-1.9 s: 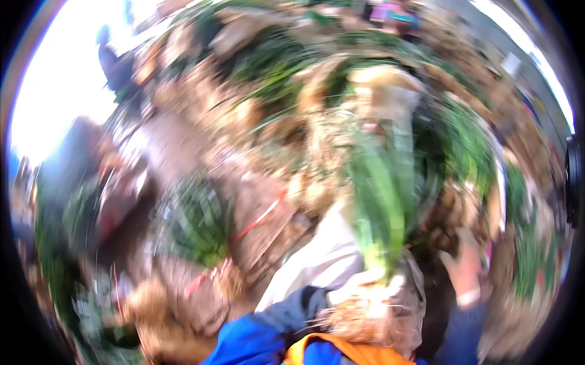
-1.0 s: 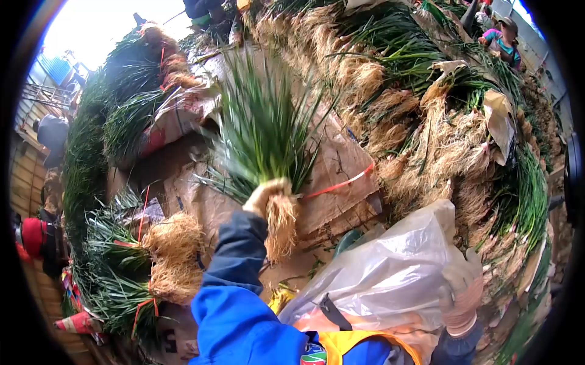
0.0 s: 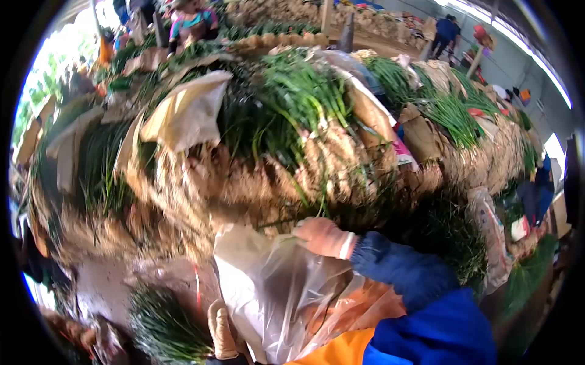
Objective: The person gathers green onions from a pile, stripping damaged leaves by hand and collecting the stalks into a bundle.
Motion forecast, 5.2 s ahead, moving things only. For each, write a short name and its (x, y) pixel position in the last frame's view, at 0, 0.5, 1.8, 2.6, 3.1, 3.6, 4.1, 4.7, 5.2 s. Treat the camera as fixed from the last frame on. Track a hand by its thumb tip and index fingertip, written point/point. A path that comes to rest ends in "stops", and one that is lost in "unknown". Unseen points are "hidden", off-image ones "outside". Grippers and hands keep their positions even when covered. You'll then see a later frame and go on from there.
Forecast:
bundle of green onions: hidden hidden hidden hidden hidden (309, 156) (295, 164) (294, 169) (290, 181)
left hand: (218, 310)/(217, 301) (199, 290)/(193, 287) (277, 200)/(280, 201) (291, 191)/(293, 190) (317, 186)/(318, 183) (323, 188)/(325, 181) (299, 191)/(300, 194) (310, 218)/(315, 214) (296, 216)/(299, 221)
right hand: (294, 241)/(298, 233) (366, 225)/(368, 220) (375, 142)/(373, 138) (340, 161)/(347, 163) (329, 125)/(335, 125) (326, 174)/(332, 175) (345, 208)/(347, 204) (295, 176)/(298, 179) (349, 185)/(351, 189)

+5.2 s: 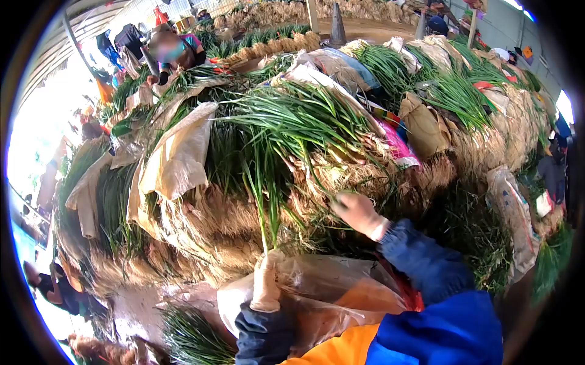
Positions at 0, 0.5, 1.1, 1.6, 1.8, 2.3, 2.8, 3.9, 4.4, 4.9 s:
bundle of green onions: (269, 219) (277, 221) (253, 221) (267, 212) (265, 212) (255, 218) (262, 228) (329, 228) (320, 228) (297, 219)
single green onion stalk: hidden hidden hidden hidden hidden (333, 230) (360, 231) hidden hidden hidden
single green onion stalk: hidden hidden hidden hidden hidden hidden hidden (385, 260) (431, 213) (315, 230)
left hand: (277, 252)/(283, 255) (288, 264)/(276, 264) (265, 249)/(270, 253) (266, 248)/(273, 259) (262, 253)/(275, 254) (258, 264)/(271, 269) (278, 260)/(282, 242) (350, 254)/(353, 252) (344, 259)/(345, 253) (317, 253)/(323, 246)
right hand: (337, 208)/(340, 212) (300, 224)/(303, 221) (369, 232)/(374, 233) (316, 248)/(307, 243) (330, 257)/(321, 251) (336, 210)/(338, 212) (382, 229)/(375, 227) (396, 271)/(396, 270) (461, 224)/(455, 229) (339, 254)/(337, 251)

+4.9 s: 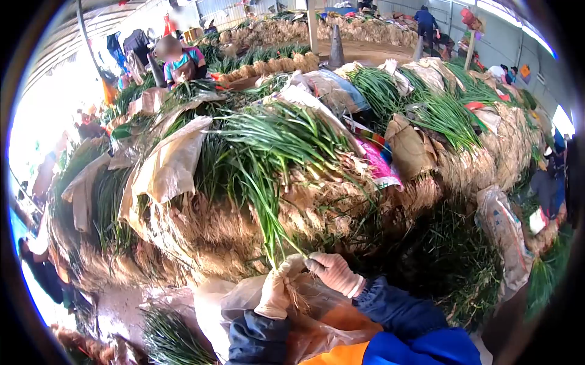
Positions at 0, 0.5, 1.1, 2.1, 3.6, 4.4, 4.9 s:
bundle of green onions: (271, 228) (278, 238) (281, 236) (259, 208) (275, 225) (273, 238) (267, 221)
left hand: (288, 261)/(295, 256) (288, 265)/(296, 264) (289, 266)/(298, 266) (284, 228)/(296, 225) (300, 258)/(300, 253) (282, 259)/(297, 255) (273, 254)/(289, 259)
right hand: (308, 264)/(307, 261) (309, 281)/(313, 278) (297, 252)/(296, 252) (300, 230)/(309, 228) (297, 248)/(296, 254) (286, 240)/(286, 242) (279, 246)/(279, 239)

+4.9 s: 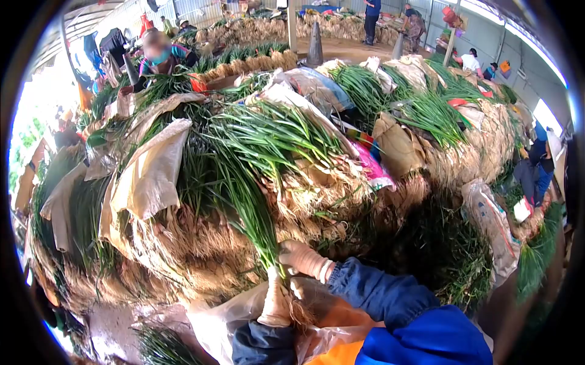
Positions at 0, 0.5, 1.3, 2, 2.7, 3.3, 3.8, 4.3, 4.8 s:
bundle of green onions: (262, 233) (258, 241) (216, 210) (245, 237) (234, 225) (253, 237) (253, 243) (228, 227) (261, 238)
left hand: (274, 268)/(291, 272) (276, 269)/(287, 263) (251, 225)/(265, 226) (275, 257)/(287, 257) (271, 244)/(277, 238) (285, 259)/(292, 256) (262, 273)/(271, 284) (262, 248)/(271, 251) (275, 265)/(280, 267)
right hand: (277, 258)/(276, 250) (209, 167)/(215, 151) (298, 189)/(308, 189) (278, 233)/(279, 239) (281, 212)/(289, 212) (282, 239)/(283, 242) (310, 252)/(314, 254) (285, 212)/(293, 212) (283, 246)/(283, 250)

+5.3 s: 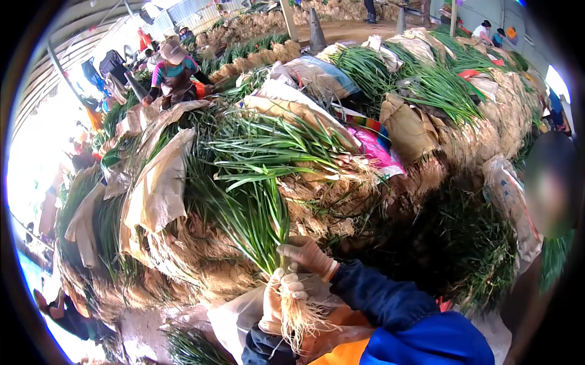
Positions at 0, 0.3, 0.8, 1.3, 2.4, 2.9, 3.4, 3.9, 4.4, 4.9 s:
bundle of green onions: (265, 245) (262, 249) (257, 236) (267, 236) (256, 253) (257, 255) (258, 255) (268, 250) (270, 251) (243, 254)
left hand: (278, 271)/(286, 273) (283, 275)/(292, 274) (290, 261)/(292, 260) (297, 257)/(302, 252) (292, 276)/(295, 276) (270, 278)/(273, 279) (283, 277)/(286, 276) (298, 279)/(301, 276) (288, 282)/(292, 279) (251, 296)/(269, 283)
right hand: (279, 248)/(280, 251) (304, 234)/(309, 241) (343, 180)/(344, 179) (291, 240)/(292, 230) (276, 238)/(289, 232) (321, 223)/(323, 231) (294, 245)/(304, 239) (296, 264)/(296, 260) (307, 245)/(309, 236) (320, 235)/(326, 236)

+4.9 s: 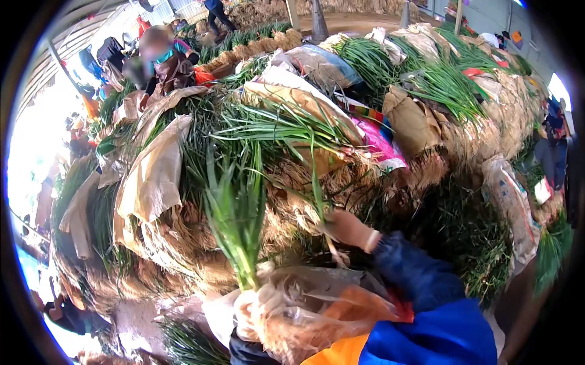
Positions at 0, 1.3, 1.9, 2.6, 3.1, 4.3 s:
bundle of green onions: (241, 246) (274, 213) (276, 225) (275, 223) (278, 213) (283, 222)
left hand: (249, 291)/(268, 277) (307, 244)/(312, 239) (316, 260)/(317, 254) (296, 252)/(307, 243) (304, 238)/(311, 236) (301, 253)/(308, 248)
right hand: (320, 226)/(326, 228) (300, 214)/(307, 216) (282, 207)/(280, 202) (403, 194)/(403, 188) (356, 176)/(366, 181) (307, 220)/(307, 224)

